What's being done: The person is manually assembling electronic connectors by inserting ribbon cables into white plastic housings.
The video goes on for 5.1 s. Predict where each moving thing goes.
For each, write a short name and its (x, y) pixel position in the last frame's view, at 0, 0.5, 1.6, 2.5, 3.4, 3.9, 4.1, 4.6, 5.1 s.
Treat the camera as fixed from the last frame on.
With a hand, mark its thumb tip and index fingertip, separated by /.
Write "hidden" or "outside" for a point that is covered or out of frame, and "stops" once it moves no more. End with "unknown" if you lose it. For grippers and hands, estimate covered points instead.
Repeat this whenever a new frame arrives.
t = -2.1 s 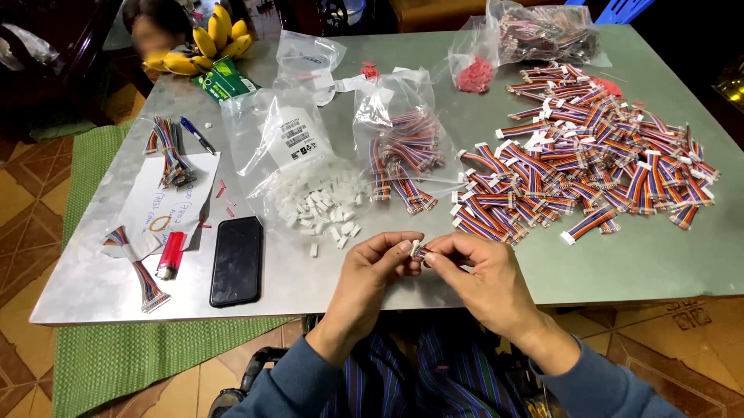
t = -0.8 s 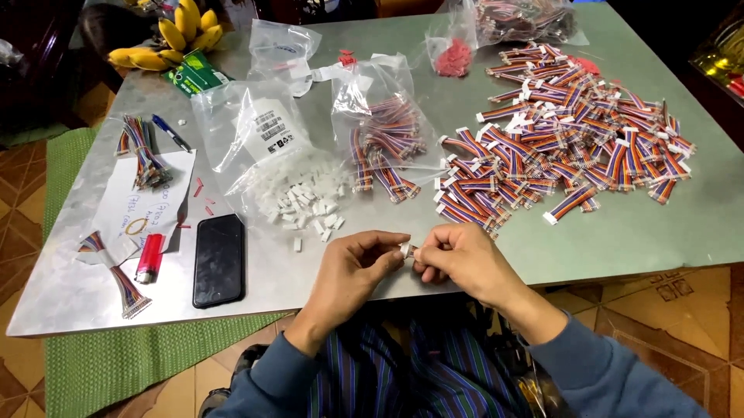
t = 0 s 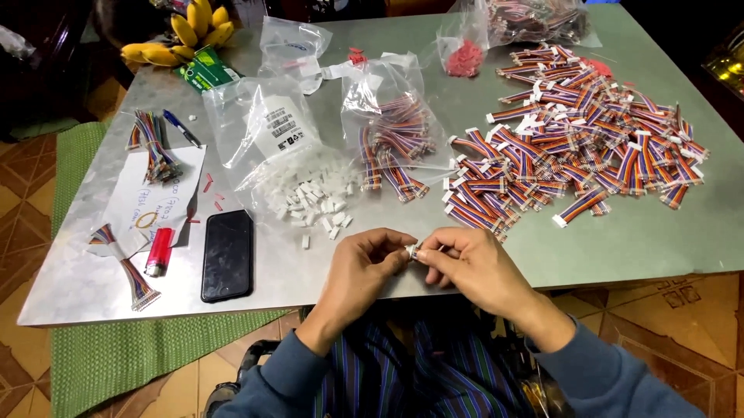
multicolored ribbon cable: (422, 252) (422, 251) (418, 250) (416, 250) (414, 247) (413, 244) (414, 243) stops
left hand: (409, 254)/(415, 242) (408, 253)/(414, 241) (405, 248)/(411, 237) (404, 250)/(412, 239) (408, 237)/(408, 252) (402, 232)/(397, 254) (404, 233)/(405, 249) (405, 230)/(404, 250) (401, 225)/(406, 247)
right hand: (421, 256)/(417, 265) (419, 261)/(422, 267) (413, 259)/(414, 261) (416, 256)/(411, 257) (412, 247)/(410, 254) (408, 251)/(411, 258) (409, 249)/(410, 258) (410, 247)/(412, 259) (412, 245)/(411, 248)

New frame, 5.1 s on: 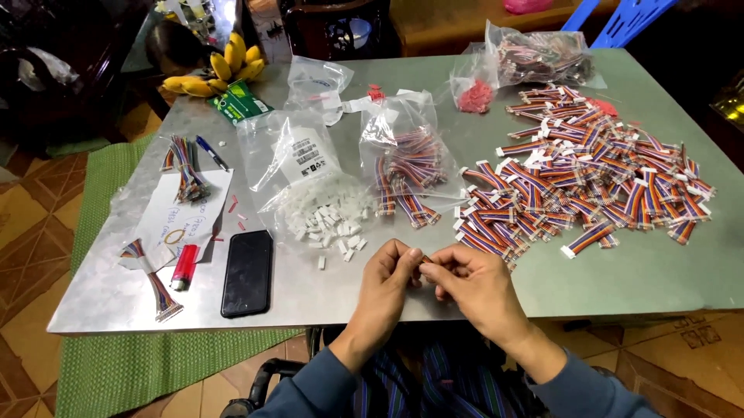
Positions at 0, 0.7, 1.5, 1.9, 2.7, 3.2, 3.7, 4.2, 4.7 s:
multicolored ribbon cable: (427, 261) (462, 248) (461, 273) (448, 291) (445, 289) (446, 291) stops
white plastic connector housing: hidden (448, 237) (439, 248) (424, 266) (425, 266) (423, 269) hidden hidden hidden
multicolored ribbon cable: hidden (397, 196) (424, 243) (432, 261) stops
left hand: (416, 248)/(420, 269) (417, 226)/(412, 220) (416, 253)/(428, 257) (421, 258)/(418, 277) (424, 259)/(421, 276) (422, 260)/(422, 276) (425, 261)/(422, 279) (423, 260)/(415, 280) (419, 258)/(416, 277)
right hand: (426, 268)/(425, 270) (456, 249)/(455, 254) (444, 259)/(448, 265) (432, 268)/(431, 278) (433, 267)/(433, 275) (431, 273)/(431, 278) (429, 272)/(436, 286) (429, 271)/(434, 288) (424, 273)/(429, 287)

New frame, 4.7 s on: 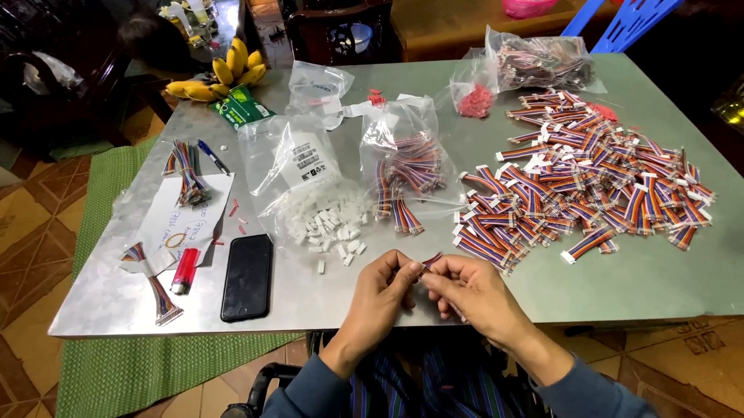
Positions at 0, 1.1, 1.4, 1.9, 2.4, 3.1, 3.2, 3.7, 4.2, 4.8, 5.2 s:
multicolored ribbon cable: (449, 300) (435, 280) (434, 280) (444, 296) (448, 304) (445, 300) stops

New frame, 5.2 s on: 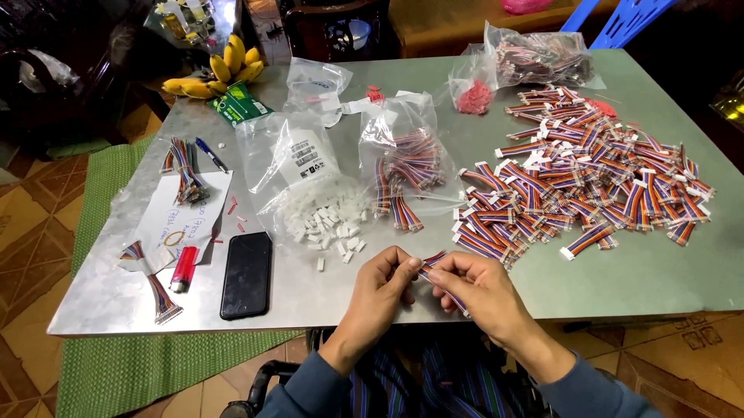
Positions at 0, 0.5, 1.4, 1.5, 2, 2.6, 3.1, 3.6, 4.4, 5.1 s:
multicolored ribbon cable: (449, 294) (432, 279) (439, 273) (439, 272) (446, 270) (447, 270) (487, 229) hidden hidden hidden
multicolored ribbon cable: (432, 260) (431, 258) (419, 269) (419, 268) (427, 253) (417, 243) (421, 253) (445, 269) (437, 290) (431, 327)
left hand: (417, 258)/(411, 278) (417, 257)/(412, 280) (413, 253)/(420, 271) (416, 255)/(422, 271) (417, 270)/(427, 268) (408, 265)/(415, 255) (418, 272)/(403, 259) (426, 298)/(423, 293) (436, 310)/(433, 320) (426, 296)/(420, 301)
right hand: (430, 273)/(429, 284) (424, 282)/(429, 287) (434, 270)/(433, 276) (435, 269)/(434, 275) (444, 266)/(442, 276) (442, 270)/(438, 276) (472, 228)/(475, 209) (430, 271)/(436, 283) (429, 284)/(440, 297) (422, 306)/(433, 319)

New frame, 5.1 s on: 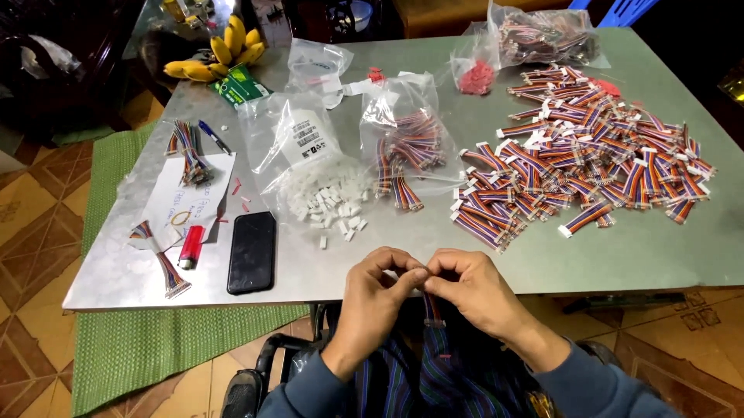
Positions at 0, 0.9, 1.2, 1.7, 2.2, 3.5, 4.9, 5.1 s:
multicolored ribbon cable: (430, 300) (431, 243) (428, 247) (428, 244) (426, 248) (431, 252) stops
left hand: (425, 270)/(420, 275) (389, 247)/(364, 233) (357, 238)/(347, 234) (406, 239)/(413, 238) (413, 239)/(419, 234) (419, 256)/(421, 243) stops
right hand: (422, 280)/(432, 292) (432, 247)/(432, 254) (430, 251)/(431, 256) (432, 248)/(428, 253) (428, 250)/(426, 257) (434, 258)/(429, 259) (427, 259)/(427, 263) (428, 260)/(428, 264)

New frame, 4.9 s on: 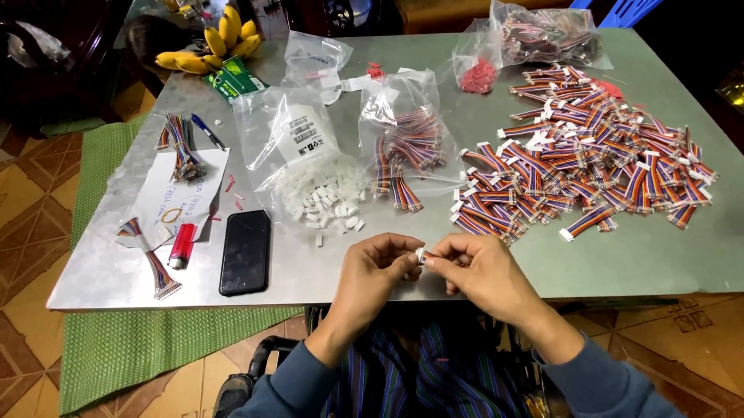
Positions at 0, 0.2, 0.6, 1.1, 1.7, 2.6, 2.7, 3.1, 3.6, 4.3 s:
multicolored ribbon cable: (430, 257) (431, 257) (431, 257) (430, 257) (426, 257) (429, 255) (428, 254) (426, 257) (459, 235) (456, 239)
white plastic connector housing: (420, 255) (420, 255) (419, 256) (419, 255) (419, 259) hidden hidden hidden (448, 229) (443, 231)
multicolored ribbon cable: hidden hidden hidden hidden hidden hidden hidden hidden (399, 187) (408, 207)
left hand: (417, 259)/(422, 247) (417, 259)/(421, 247) (417, 260)/(420, 249) (415, 254)/(422, 245) (417, 248)/(423, 257) (417, 244)/(414, 264) (419, 245)/(420, 263) (416, 244)/(417, 264) (424, 213)/(415, 203) (401, 234)/(411, 226)
right hand: (427, 264)/(426, 268) (427, 265)/(428, 269) (423, 265)/(426, 266) (425, 263)/(423, 264) (427, 259)/(420, 267) (421, 261)/(422, 270) (421, 260)/(423, 271) (421, 263)/(424, 278) (452, 238)/(447, 248) (451, 243)/(447, 246)

